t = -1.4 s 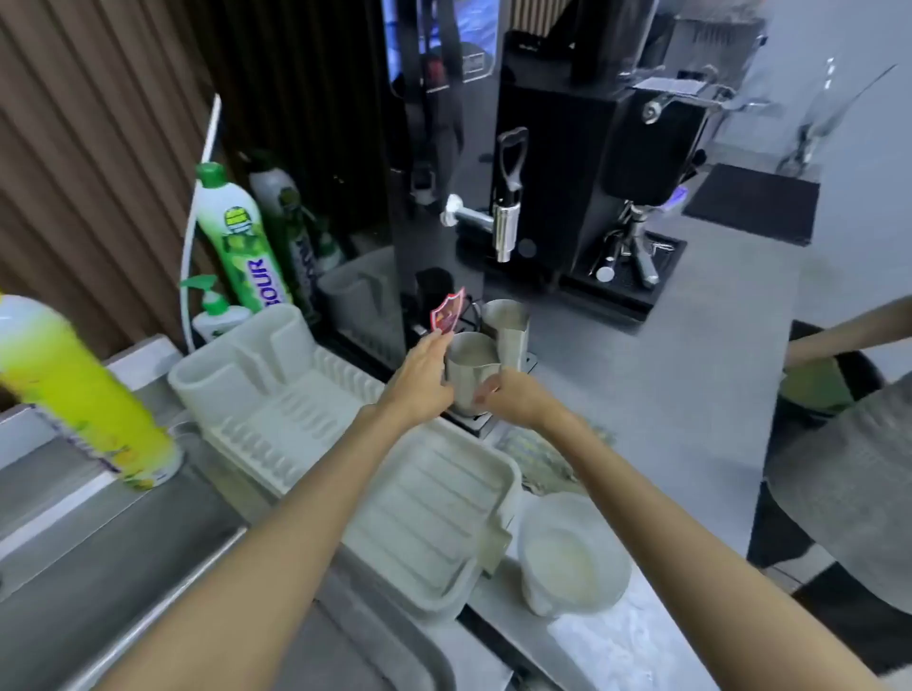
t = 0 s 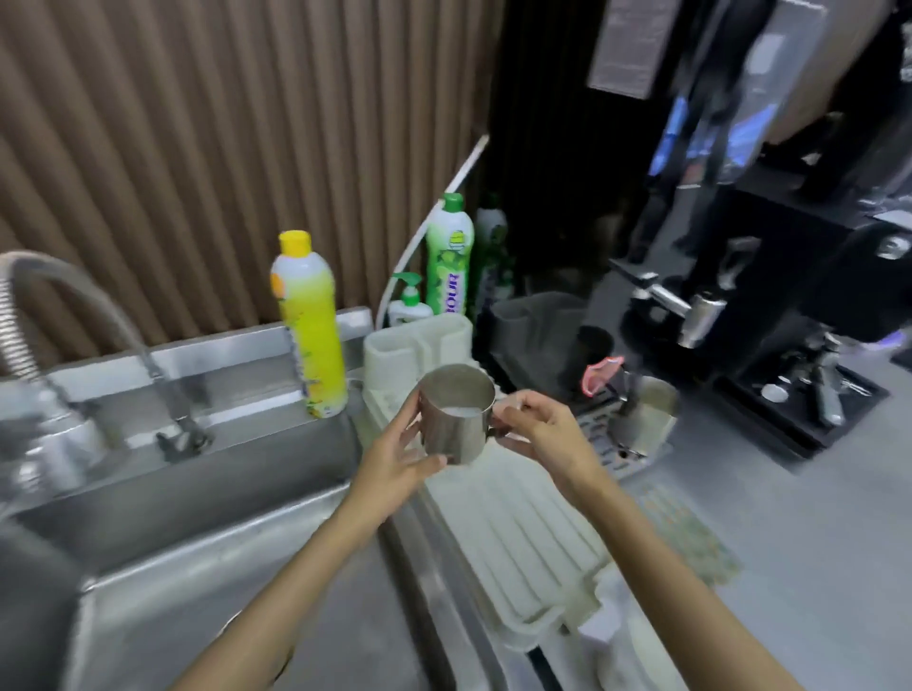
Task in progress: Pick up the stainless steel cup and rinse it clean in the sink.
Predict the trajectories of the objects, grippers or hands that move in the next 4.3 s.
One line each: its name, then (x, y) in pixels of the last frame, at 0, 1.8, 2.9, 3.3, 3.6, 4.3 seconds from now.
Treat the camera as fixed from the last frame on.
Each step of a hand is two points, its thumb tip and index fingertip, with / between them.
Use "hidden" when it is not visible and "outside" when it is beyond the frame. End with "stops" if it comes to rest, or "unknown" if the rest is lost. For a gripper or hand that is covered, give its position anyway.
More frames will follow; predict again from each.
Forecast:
stainless steel cup: (456, 413) (190, 502) (137, 511) (173, 533) (133, 504) (121, 502)
metal faucet lever: (168, 445) (153, 455) (43, 478) stops
left hand: (446, 460)/(420, 383) (135, 455)/(165, 472) (149, 545)/(98, 478) (173, 530)/(167, 514) (151, 531)/(100, 469) (166, 530)/(117, 472)
right hand: (494, 408)/(501, 414) (236, 490)/(241, 497) (167, 509)/(173, 508) (193, 469)/(219, 477) (164, 503)/(187, 507) (162, 494)/(189, 498)

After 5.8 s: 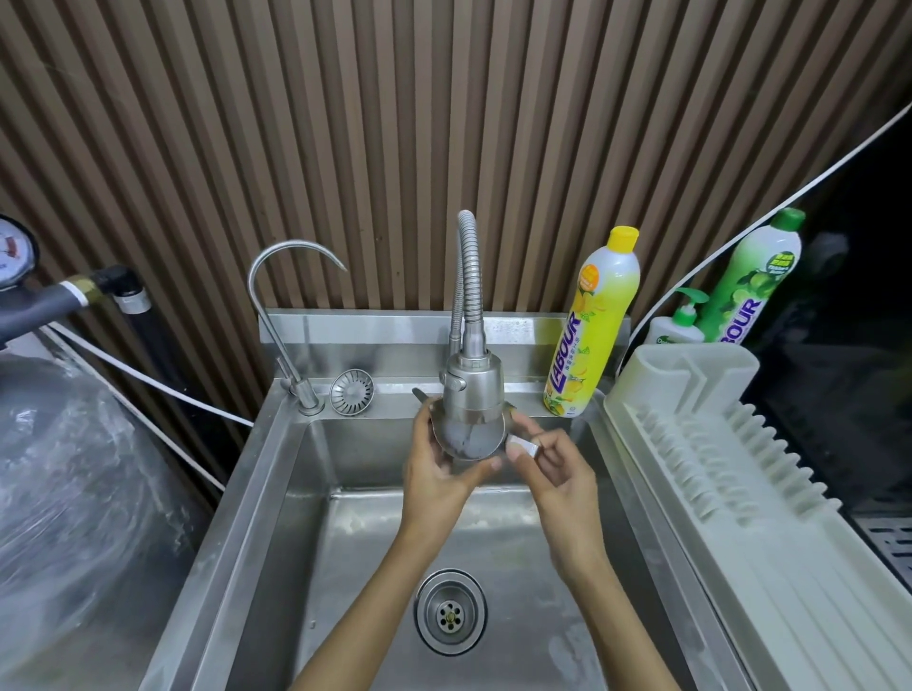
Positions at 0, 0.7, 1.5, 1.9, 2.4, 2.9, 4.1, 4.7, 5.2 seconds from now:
stainless steel cup: (469, 430) (497, 466) (488, 476) (490, 435) (482, 468) (462, 480) (469, 470) (471, 468) (475, 503)
left hand: (510, 465)/(460, 400) (515, 481)/(484, 437) (506, 477)/(469, 452) (479, 497)/(471, 484) (438, 475)/(445, 476) (415, 446)/(439, 440) (413, 434)/(444, 427) (473, 458)/(471, 425) (486, 476)/(467, 477)
right hand: (508, 446)/(525, 461) (512, 443)/(534, 463) (505, 443)/(527, 461) (488, 454)/(476, 436) (506, 466)/(515, 468) (502, 477)/(520, 490) (509, 456)/(527, 468) stops

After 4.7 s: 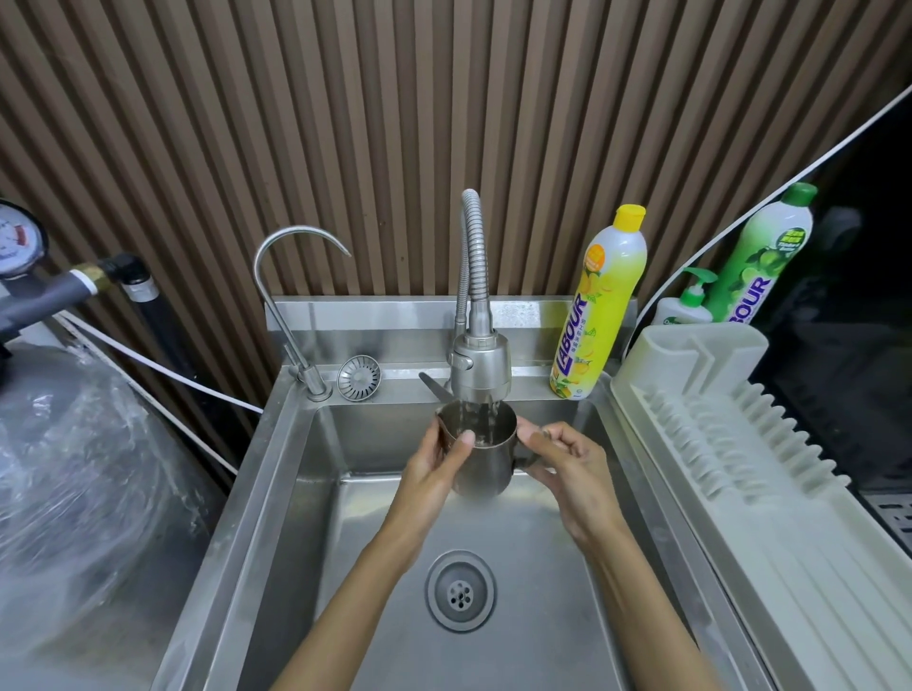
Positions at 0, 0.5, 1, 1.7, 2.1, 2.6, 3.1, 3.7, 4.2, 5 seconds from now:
stainless steel cup: (479, 449) (483, 483) (477, 421) (479, 417) (477, 480) (470, 415) (494, 464) (464, 434) (470, 393) (473, 442)
left hand: (481, 439)/(478, 407) (494, 456)/(475, 458) (485, 456)/(458, 375) (498, 456)/(458, 383) (498, 441)/(453, 448) (490, 459)/(466, 387) (504, 453)/(483, 440) (504, 428)/(440, 385) (500, 429)/(461, 359) (454, 481)/(459, 466)
right hand: (520, 436)/(539, 453) (516, 434)/(536, 455) (497, 440)/(512, 456) (515, 433)/(528, 447) (515, 430)/(516, 457) (506, 428)/(514, 440) (519, 418)/(535, 441) (500, 421)/(501, 434) (507, 412)/(520, 423) (479, 441)/(472, 430)

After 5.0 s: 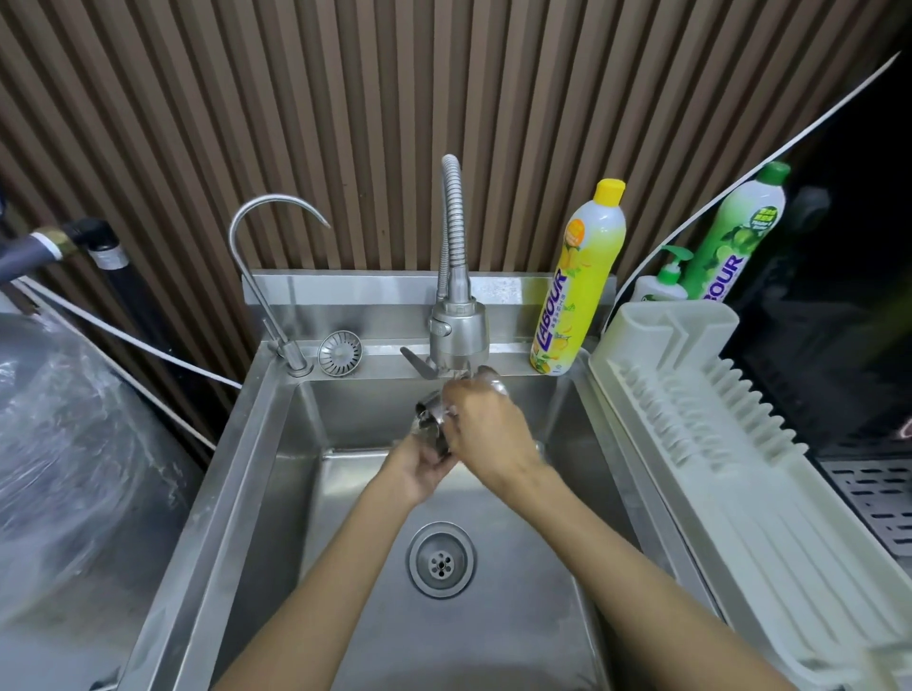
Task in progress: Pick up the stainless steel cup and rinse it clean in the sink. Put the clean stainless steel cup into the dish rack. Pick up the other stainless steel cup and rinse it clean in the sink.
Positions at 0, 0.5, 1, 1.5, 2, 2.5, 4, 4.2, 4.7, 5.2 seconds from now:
stainless steel cup: (453, 410) (421, 401) (453, 404) (492, 403) (738, 373) (709, 389) (715, 393) stops
stainless steel cup: hidden hidden hidden outside outside outside outside outside (810, 418) (470, 406)
left hand: (434, 450)/(439, 435) (410, 370)/(442, 388) (467, 422)/(457, 379) (467, 420)/(489, 406) (695, 387)/(703, 341) (685, 397)/(701, 356) outside outside (853, 463)/(801, 393) (493, 435)/(449, 384)
right hand: (459, 409)/(452, 399) (431, 431)/(430, 429) (440, 398)/(470, 361) (468, 428)/(510, 370) (729, 381)/(759, 352) (704, 400)/(723, 353) outside outside (893, 425)/(911, 465) (504, 406)/(509, 413)

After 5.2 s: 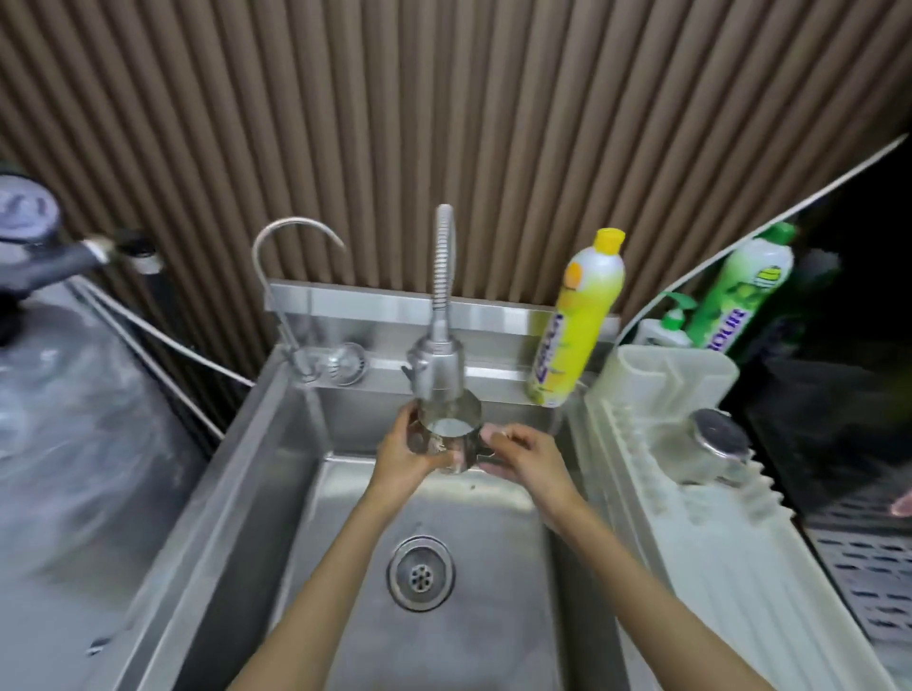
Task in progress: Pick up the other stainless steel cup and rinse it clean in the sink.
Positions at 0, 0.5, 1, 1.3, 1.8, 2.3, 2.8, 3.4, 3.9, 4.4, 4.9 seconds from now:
stainless steel cup: (449, 432) (461, 462) (427, 427) (453, 441) (422, 426) (427, 411) (429, 467) (416, 427) (436, 412) (427, 449) (432, 414)
left hand: (464, 462)/(432, 409) (470, 483)/(447, 458) (446, 445)/(402, 382) (468, 452)/(442, 425) (446, 451)/(400, 379) (453, 452)/(418, 388) (453, 448)/(424, 431) (441, 446)/(394, 394) (464, 454)/(425, 395) (457, 457)/(412, 420) (420, 456)/(419, 425)
right hand: (478, 436)/(480, 444) (479, 441)/(495, 455) (454, 432)/(453, 450) (470, 415)/(486, 433) (450, 438)/(447, 454) (457, 431)/(463, 444) (459, 427)/(469, 445) (440, 441)/(442, 460) (468, 433)/(477, 447) (459, 433)/(467, 447) (450, 442)/(445, 426)

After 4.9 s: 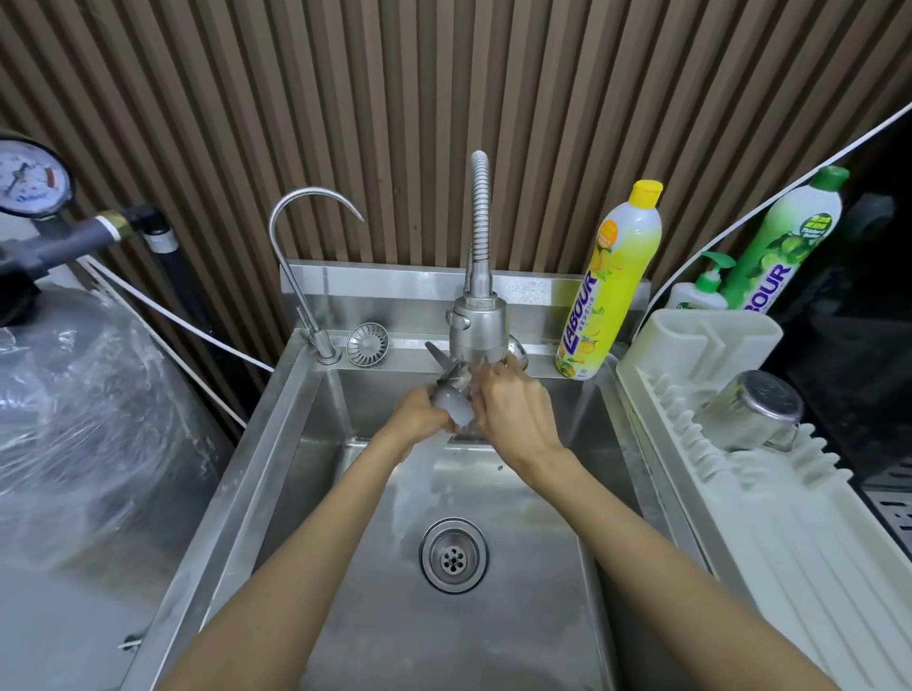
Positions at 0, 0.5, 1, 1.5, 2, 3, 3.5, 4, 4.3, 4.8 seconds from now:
stainless steel cup: (467, 388) (481, 389) (464, 422) (470, 381) (479, 438) (516, 416) (472, 393) (493, 401) (469, 387) (488, 389)
left hand: (458, 430)/(453, 400) (460, 439)/(452, 388) (502, 425)/(453, 379) (502, 412)/(457, 354) (507, 411)/(464, 405) (527, 418)/(499, 395) (500, 414)/(451, 357) (511, 424)/(481, 395) (491, 411)/(442, 353) (512, 425)/(477, 380)
right hand: (490, 413)/(485, 397) (504, 386)/(506, 383) (501, 409)/(506, 426) (511, 388)/(525, 397) (518, 397)/(528, 410) (548, 387)/(556, 395) (496, 415)/(495, 428) (523, 390)/(531, 396) (490, 409)/(488, 426) (516, 388)/(522, 388)

